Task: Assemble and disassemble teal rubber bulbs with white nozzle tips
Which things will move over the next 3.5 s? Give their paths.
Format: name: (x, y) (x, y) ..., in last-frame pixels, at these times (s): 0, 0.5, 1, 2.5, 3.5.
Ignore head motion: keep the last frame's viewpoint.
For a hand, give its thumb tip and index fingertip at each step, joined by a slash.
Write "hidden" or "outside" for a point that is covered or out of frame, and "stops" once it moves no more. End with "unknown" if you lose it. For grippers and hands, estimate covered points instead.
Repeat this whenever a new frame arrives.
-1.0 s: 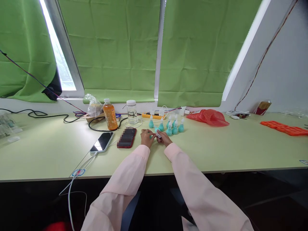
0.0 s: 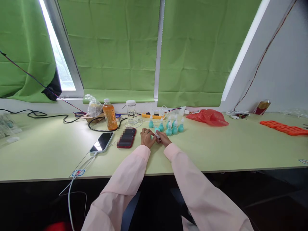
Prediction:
left hand: (155, 135)/(155, 136) (155, 135)/(155, 136) (156, 135)/(156, 136) (149, 132)/(150, 133) (155, 140)/(156, 143)

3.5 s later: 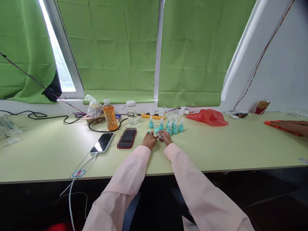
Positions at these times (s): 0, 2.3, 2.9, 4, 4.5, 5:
teal rubber bulb: (169, 132) (169, 132) (169, 132) (169, 130) (169, 131) (161, 135)
white nozzle tip: (170, 125) (170, 125) (170, 125) (170, 125) (165, 128) (157, 131)
left hand: (155, 140)/(157, 143) (152, 137)/(155, 137) (151, 137)/(155, 137) (152, 136)/(155, 135) (154, 133)/(155, 131) (155, 133)/(153, 128)

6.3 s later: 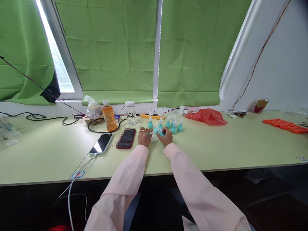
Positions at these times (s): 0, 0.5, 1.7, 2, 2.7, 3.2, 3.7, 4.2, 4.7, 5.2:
left hand: (151, 134)/(153, 131) (154, 136)/(154, 133) (155, 135)/(160, 135) (155, 134)/(156, 134) (154, 135)/(155, 137) (154, 136)/(156, 137) (154, 136)/(155, 136) (149, 131)/(150, 131) (151, 137)/(152, 138) (150, 133)/(152, 132)
right hand: (159, 134)/(162, 133) (158, 134)/(160, 133) (156, 137)/(156, 135) (154, 136)/(156, 137) (156, 136)/(158, 138) (155, 138)/(157, 139) (155, 138)/(157, 139) (157, 136)/(159, 137) (157, 135)/(159, 137) (153, 138)/(155, 136)

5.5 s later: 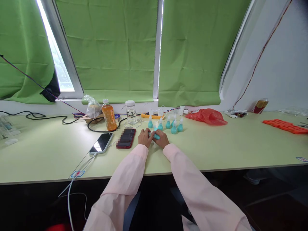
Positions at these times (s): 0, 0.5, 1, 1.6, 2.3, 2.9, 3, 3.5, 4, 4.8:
teal rubber bulb: (156, 137) (154, 138) (156, 136) (165, 131) (164, 132) stops
teal rubber bulb: (174, 130) (174, 130) (174, 130) (174, 130) hidden hidden hidden (167, 130) (155, 136) (162, 133)
white nozzle tip: (175, 123) (175, 123) (175, 123) (175, 123) hidden hidden hidden (163, 124) (149, 134) (160, 127)
left hand: (154, 132)/(152, 134) (151, 130)/(151, 130) (146, 128)/(148, 128) (144, 135)/(144, 132) (145, 136)/(144, 133) (147, 137)/(145, 134) (147, 137)/(145, 134) (143, 135)/(145, 130) (147, 127)/(147, 135) (156, 135)/(153, 135)
right hand: (152, 137)/(152, 135) (148, 138)/(151, 139) (150, 135)/(152, 136) (163, 130)/(163, 128) (165, 129)/(167, 124) (168, 129)/(172, 125) (169, 129)/(173, 124) (164, 130)/(161, 129) (152, 140)/(148, 139) (161, 130)/(158, 126)

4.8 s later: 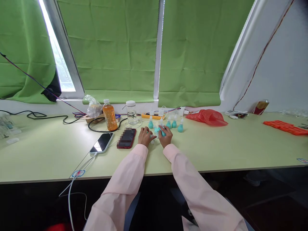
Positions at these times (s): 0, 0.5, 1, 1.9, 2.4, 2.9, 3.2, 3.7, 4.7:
teal rubber bulb: (163, 133) (162, 133) (159, 137) (157, 137) (157, 137) (158, 137) (157, 137) (158, 137) (164, 135)
white nozzle tip: (160, 127) (161, 127) (154, 131) (153, 130) (153, 130) (153, 131) (153, 131) (153, 131) (160, 130)
left hand: (156, 136)/(154, 135) (154, 134)/(155, 133) (151, 130)/(152, 131) stops
right hand: (161, 130)/(158, 126) (161, 130)/(162, 124) (156, 130)/(155, 131) (155, 130)/(154, 132) (155, 130)/(154, 132) (156, 130)/(154, 133) (155, 130)/(154, 132) (155, 130)/(154, 133) (162, 127)/(158, 130)

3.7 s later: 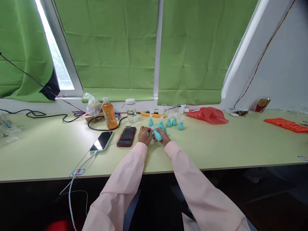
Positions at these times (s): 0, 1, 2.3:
teal rubber bulb: (158, 135) (164, 133) (160, 142)
white nozzle tip: (154, 129) (160, 127) (146, 132)
right hand: (155, 128)/(154, 131) (162, 125)/(158, 128) (155, 138)/(153, 141)

